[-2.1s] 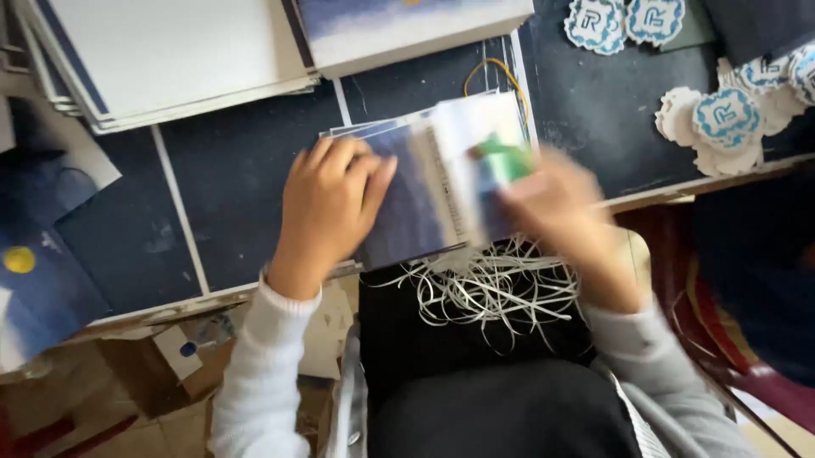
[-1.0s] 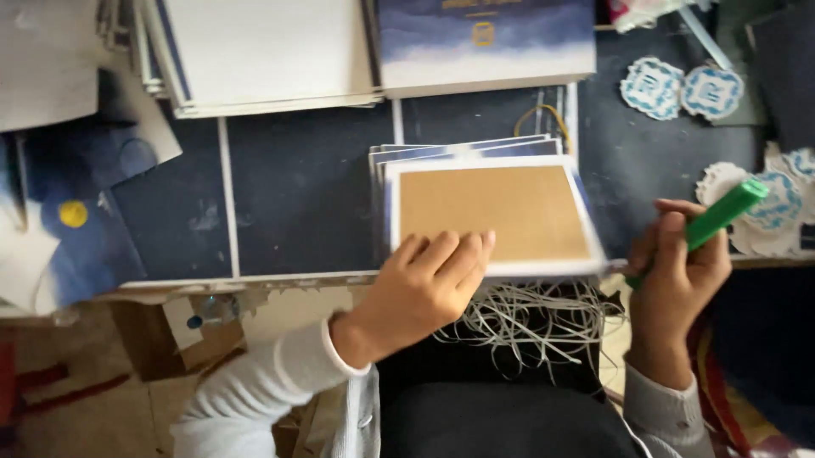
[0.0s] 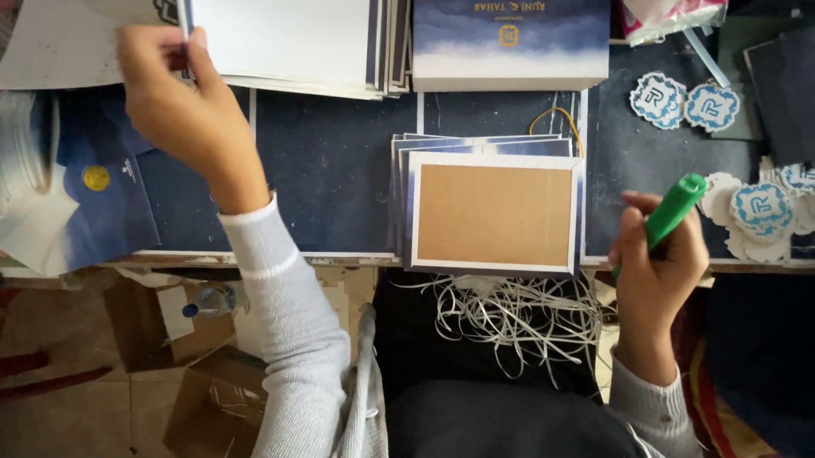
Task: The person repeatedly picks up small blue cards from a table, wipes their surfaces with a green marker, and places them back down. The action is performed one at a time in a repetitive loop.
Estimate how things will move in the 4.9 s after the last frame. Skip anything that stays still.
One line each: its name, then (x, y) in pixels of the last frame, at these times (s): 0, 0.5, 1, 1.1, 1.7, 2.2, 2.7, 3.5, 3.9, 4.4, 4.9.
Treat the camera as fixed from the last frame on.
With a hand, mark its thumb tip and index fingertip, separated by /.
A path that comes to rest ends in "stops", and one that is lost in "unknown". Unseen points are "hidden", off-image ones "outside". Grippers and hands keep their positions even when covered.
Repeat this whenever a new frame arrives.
green marker: (665, 218) (437, 241) (456, 312) (484, 318) (521, 342) (547, 359) (663, 367) (647, 267) (601, 237) (587, 235) (591, 229)
blue gatefold card: (280, 36) (503, 109) (568, 172) (595, 195) (387, 214) (249, 226) (235, 272) (494, 268) (486, 235) stops
left hand: (192, 26)/(174, 50) (413, 219)/(397, 186) (444, 260)/(445, 236) (472, 286)/(477, 248) (491, 205)/(489, 129) (172, 240)/(165, 226) (166, 216)/(176, 220) (427, 251)/(420, 265) (420, 229)/(403, 246) (416, 230)/(399, 242) (422, 222)/(406, 234)
right hand: (633, 211)/(624, 207) (450, 226)/(460, 211) (479, 277)/(480, 271) (486, 290)/(495, 282) unknown

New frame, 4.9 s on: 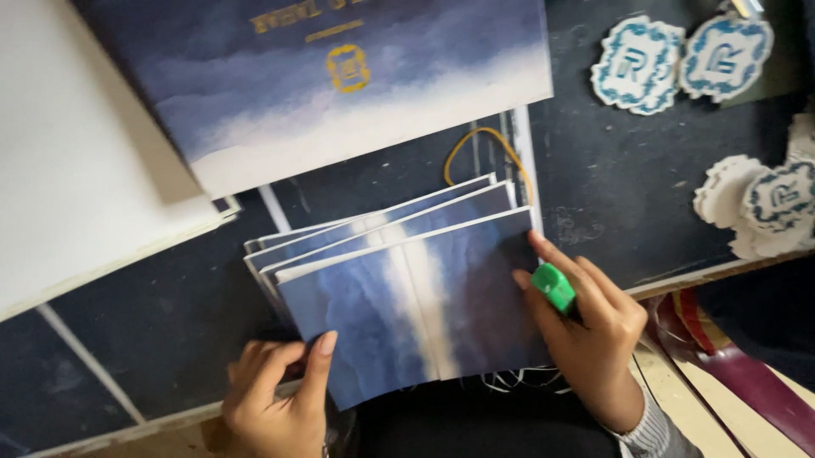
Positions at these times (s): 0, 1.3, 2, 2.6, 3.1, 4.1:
green marker: (554, 288) (546, 275) (526, 245) (574, 278) (558, 273) (422, 279)
blue gatefold card: (418, 309) (416, 311) (405, 302) (401, 297) (402, 296) (400, 321)
left hand: (331, 332)/(315, 357) (321, 323)/(313, 351) (327, 316)/(308, 348) (309, 310)/(303, 344) (309, 313)/(304, 345) (312, 331)/(292, 371)
right hand: (520, 270)/(539, 239) (516, 264)/(530, 231) (500, 248)/(519, 228) (530, 321)/(541, 298) (525, 312)/(542, 312) (463, 274)/(419, 282)

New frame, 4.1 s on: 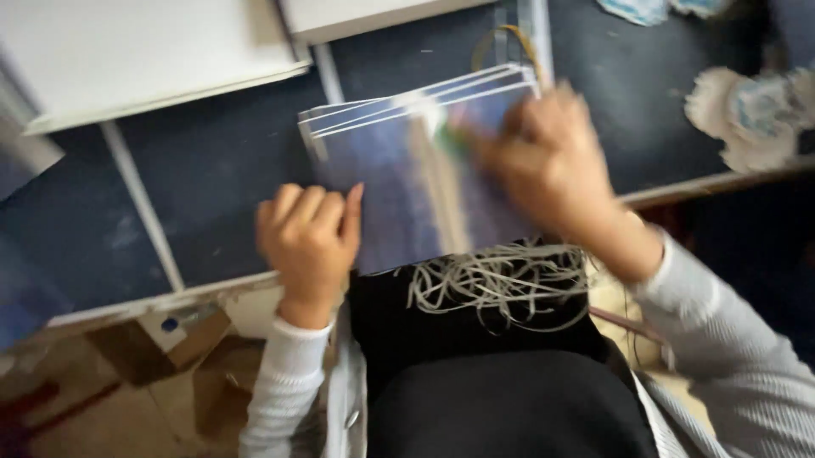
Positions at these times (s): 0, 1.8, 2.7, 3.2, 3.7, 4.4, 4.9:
green marker: (456, 137) (435, 197) (418, 198) outside (437, 192) (616, 157) (623, 167)
blue gatefold card: (433, 178) (441, 174) (443, 163) (479, 167) (452, 168) (432, 102) (432, 102)
blue cover board with brown back: outside outside outside outside outside outside (460, 192)
left hand: (355, 184)/(332, 227) (352, 243)/(319, 238) (355, 238)/(325, 234) (402, 239)/(383, 198) outside outside (86, 58)/outside
right hand: (491, 138)/(454, 134) (477, 222)/(472, 209) (469, 208)/(460, 169) outside/(813, 103) (425, 209)/(435, 198) (574, 187)/(554, 210) (601, 175)/(589, 160)

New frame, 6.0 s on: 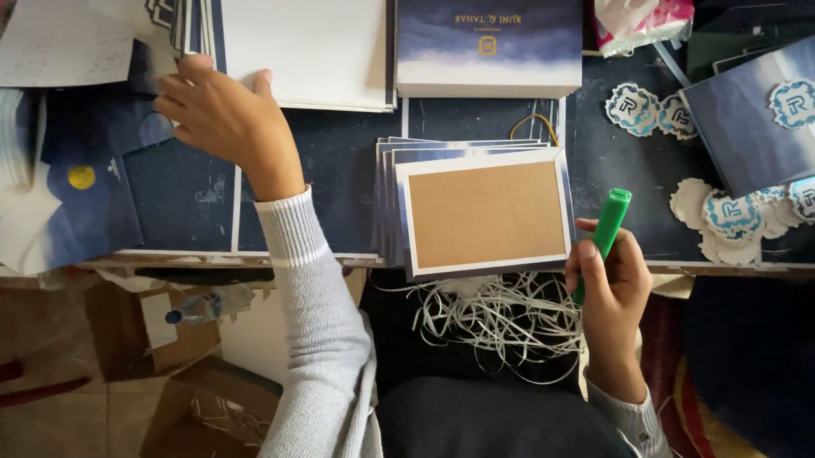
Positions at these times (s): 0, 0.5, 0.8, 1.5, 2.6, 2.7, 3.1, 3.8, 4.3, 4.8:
green marker: (604, 234) (622, 237) (475, 239) (453, 306) (550, 372) (562, 368) (593, 255) (698, 316) (594, 228) (579, 216)
blue gatefold card: (306, 51) (265, 41) (407, 91) (543, 163) (169, 208) (133, 268) (366, 210) (489, 312) (488, 198) (486, 190)
left hand: (261, 69)/(206, 70) (266, 67)/(245, 84) (361, 190)/(345, 167) (447, 262)/(474, 212) (39, 211)/(55, 193) (56, 207)/(98, 188) (359, 148)/(372, 129) (470, 229)/(478, 204) (412, 211)/(392, 220) (405, 214)/(386, 218)
right hand: (587, 240)/(578, 230) (600, 246)/(591, 240) (451, 220)/(462, 197) (460, 243)/(456, 250) (544, 399)/(571, 392) (574, 394)/(577, 391) (567, 270)/(541, 234) (614, 292)/(648, 278) (561, 209)/(574, 185) (557, 196)/(567, 174)

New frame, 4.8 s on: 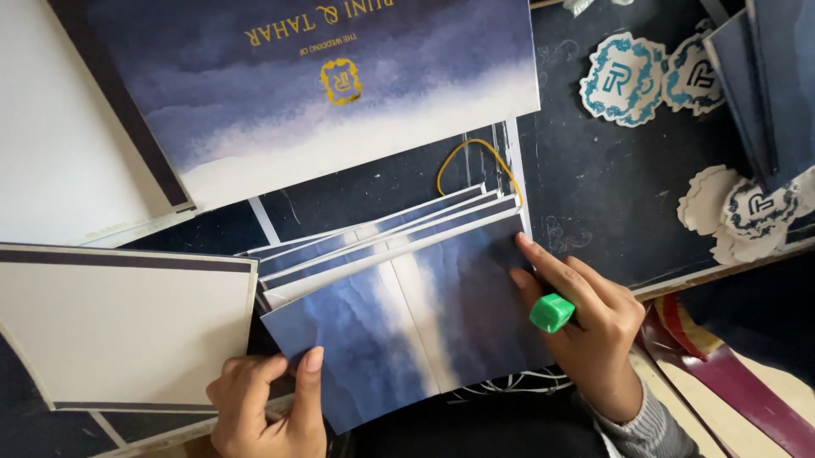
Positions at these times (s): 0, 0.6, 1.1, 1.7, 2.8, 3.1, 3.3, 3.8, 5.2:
green marker: (551, 313) (556, 298) (571, 286) (551, 289) (591, 288) (578, 284) (568, 287) (495, 227) hidden
blue gatefold card: (414, 324) (406, 320) (370, 350) (392, 337) (442, 389) (438, 390) (443, 398) outside outside
left hand: (316, 347)/(293, 364) (320, 336)/(300, 355) (312, 332)/(296, 368) (324, 326)/(303, 358) (311, 316)/(290, 362) (310, 316)/(290, 360) (312, 313)/(288, 358) (317, 327)/(285, 362) (372, 450)/(321, 384)
right hand: (516, 267)/(526, 240) (521, 264)/(524, 237) (526, 249)/(530, 230) (513, 260)/(521, 234) (528, 324)/(542, 331) (520, 320)/(544, 328) (519, 323)/(574, 313) (506, 211)/(478, 216) unknown

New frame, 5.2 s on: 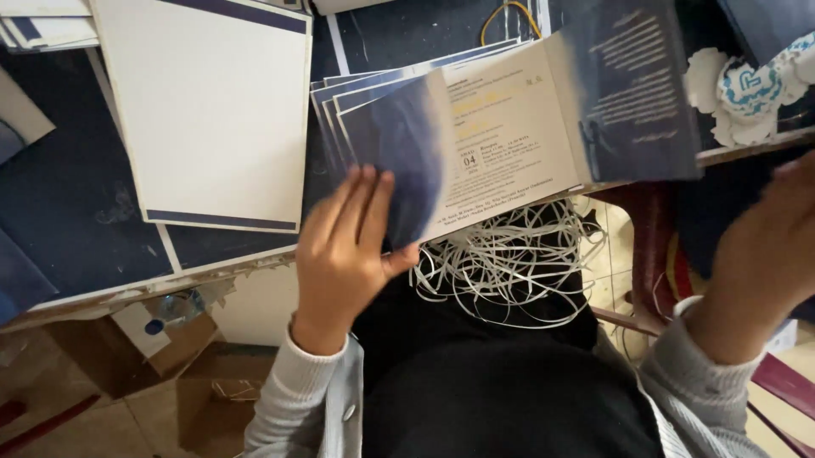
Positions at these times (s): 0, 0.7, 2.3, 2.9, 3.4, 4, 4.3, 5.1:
green marker: hidden (447, 102) (589, 114) (616, 121) (361, 327) outside (585, 316) (571, 273)
blue gatefold card: (478, 146) (440, 151) (433, 124) stops
blue gatefold card: (210, 112) (210, 112) (210, 112) (210, 112) (265, 120) (513, 212) (524, 203) outside
blue cover board with brown back: hidden hidden outside (467, 216) stops
left hand: (423, 240)/(383, 180) (376, 226)/(339, 214) outside (224, 194)/(147, 223) (161, 272)/(125, 279) outside/(480, 298) (465, 388)/(448, 242) outside

